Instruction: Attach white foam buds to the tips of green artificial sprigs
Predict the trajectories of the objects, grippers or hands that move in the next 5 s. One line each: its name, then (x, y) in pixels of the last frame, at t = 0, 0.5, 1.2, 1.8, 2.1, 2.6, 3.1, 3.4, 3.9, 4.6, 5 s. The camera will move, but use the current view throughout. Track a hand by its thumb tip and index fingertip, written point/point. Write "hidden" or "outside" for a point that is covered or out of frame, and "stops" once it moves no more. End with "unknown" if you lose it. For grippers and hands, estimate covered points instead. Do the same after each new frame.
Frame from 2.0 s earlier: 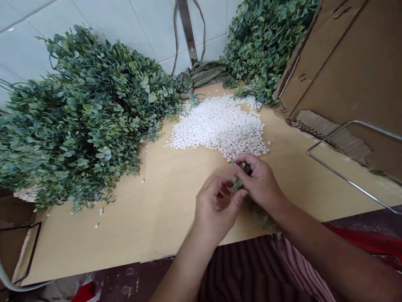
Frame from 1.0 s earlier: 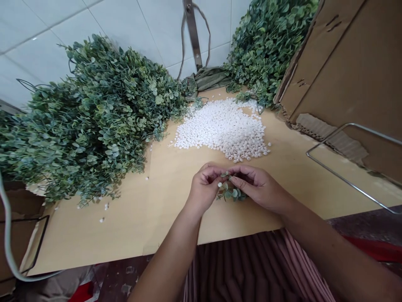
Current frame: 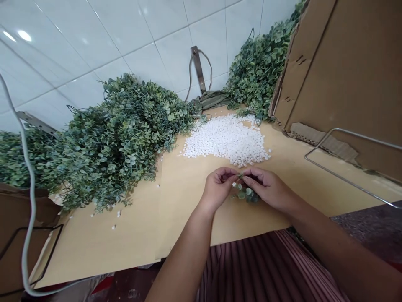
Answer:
green artificial sprig: (245, 190) (246, 191) (246, 192) (247, 204) (247, 208) (242, 205) stops
left hand: (240, 177)/(238, 176) (216, 170)/(219, 168) (203, 158)/(206, 158) (235, 190)/(230, 184) (237, 190)/(231, 185) (237, 190)/(232, 187) (239, 190)/(233, 187) (240, 191)/(235, 188) (239, 191)/(236, 187) (240, 189)/(236, 186) (241, 192)/(236, 190)
right hand: (241, 180)/(239, 182) (240, 180)/(238, 183) (242, 177)/(241, 184) (244, 191)/(250, 201) (243, 194)/(250, 205) (240, 194)/(244, 206) (242, 196)/(246, 206) (244, 196)/(247, 206) stops

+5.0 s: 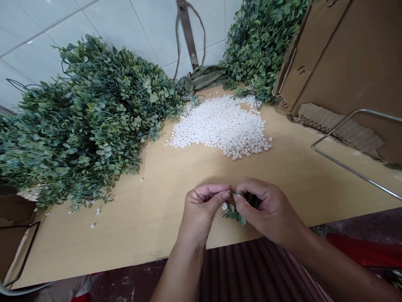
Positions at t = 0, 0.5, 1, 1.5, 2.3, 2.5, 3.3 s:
green artificial sprig: (236, 209) (240, 209) (239, 221) (244, 215) (251, 202) (251, 203) (245, 200)
white foam bud: (231, 186) (236, 182) (235, 255) (237, 244) (238, 214) (239, 214) (236, 208)
left hand: (234, 193)/(228, 189) (224, 187)/(221, 176) (226, 195)/(230, 187) (233, 185)/(248, 177) (229, 157)/(233, 156) (235, 165)/(239, 165) (244, 179)/(240, 176)
right hand: (238, 197)/(244, 210) (238, 187)/(237, 196) (291, 188)/(263, 214) (237, 187)/(229, 181) (250, 176)/(248, 184) (250, 179)/(248, 187) (244, 182)/(241, 190)

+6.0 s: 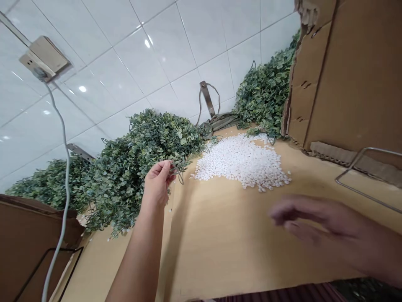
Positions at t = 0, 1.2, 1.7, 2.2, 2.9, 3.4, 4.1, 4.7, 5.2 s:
green artificial sprig: (175, 170) (242, 214) (241, 211) (240, 213) (259, 201) (260, 213) (256, 211) (258, 217) (257, 220)
left hand: (174, 161)/(172, 164) (251, 215)/(240, 211) (245, 208)/(238, 209) (240, 205)/(237, 205) (243, 210)/(241, 211) (231, 209)/(238, 212) (209, 177)/(210, 179) (245, 199)/(244, 194) (248, 201)/(247, 199)

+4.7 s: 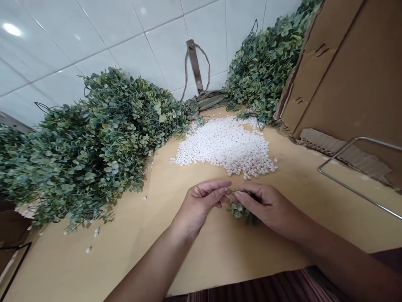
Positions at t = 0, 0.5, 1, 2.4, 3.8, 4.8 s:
green artificial sprig: (242, 208) (241, 213) (242, 214) (257, 203) (241, 215) (246, 212)
white foam bud: hidden hidden hidden (282, 190) (219, 220) (229, 222)
left hand: (230, 190)/(230, 183) (234, 192)/(232, 189) (236, 193)/(233, 190) (226, 196)/(232, 198) (223, 177)/(224, 174) (248, 185)/(244, 178)
right hand: (234, 194)/(233, 207) (236, 194)/(240, 211) (235, 196)/(238, 212) (258, 174)/(255, 191) (240, 197)/(238, 200) (248, 191)/(253, 203)

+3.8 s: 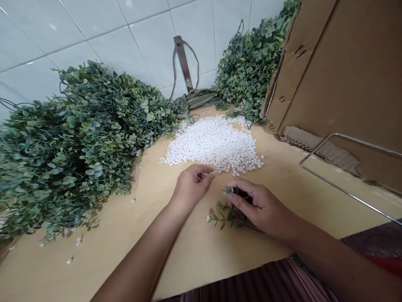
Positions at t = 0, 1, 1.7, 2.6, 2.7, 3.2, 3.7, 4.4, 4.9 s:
green artificial sprig: (230, 211) (234, 209) (236, 205) (236, 206) (235, 206) (235, 206) (234, 208) (237, 218) (235, 204)
white foam bud: (209, 218) (218, 219) (220, 216) (220, 217) (220, 217) (219, 216) (218, 219) hidden hidden
left hand: (212, 175)/(214, 173) (235, 182)/(232, 176) (236, 185)/(232, 178) (238, 186)/(233, 180) (239, 186)/(233, 180) (240, 187)/(235, 184) (242, 187)/(236, 185) (226, 192)/(229, 194) (227, 185)/(230, 184)
right hand: (229, 195)/(226, 198) (236, 188)/(241, 199) (240, 188)/(243, 199) (241, 190)/(244, 199) (241, 190)/(244, 199) (240, 191)/(243, 200) (238, 192)/(238, 199) (269, 164)/(255, 195) (233, 190)/(225, 185)

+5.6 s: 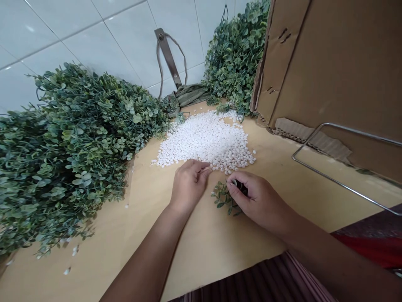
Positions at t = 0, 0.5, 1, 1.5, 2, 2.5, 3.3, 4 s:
green artificial sprig: (227, 195) (229, 194) (231, 194) (235, 197) (235, 198) (237, 201) stops
left hand: (208, 170)/(211, 167) (204, 172)/(205, 176) (213, 174)/(218, 171) (221, 180)/(223, 175) (226, 181)/(225, 176) (224, 178)/(226, 177) (228, 183)/(224, 177) (230, 184)/(225, 180)

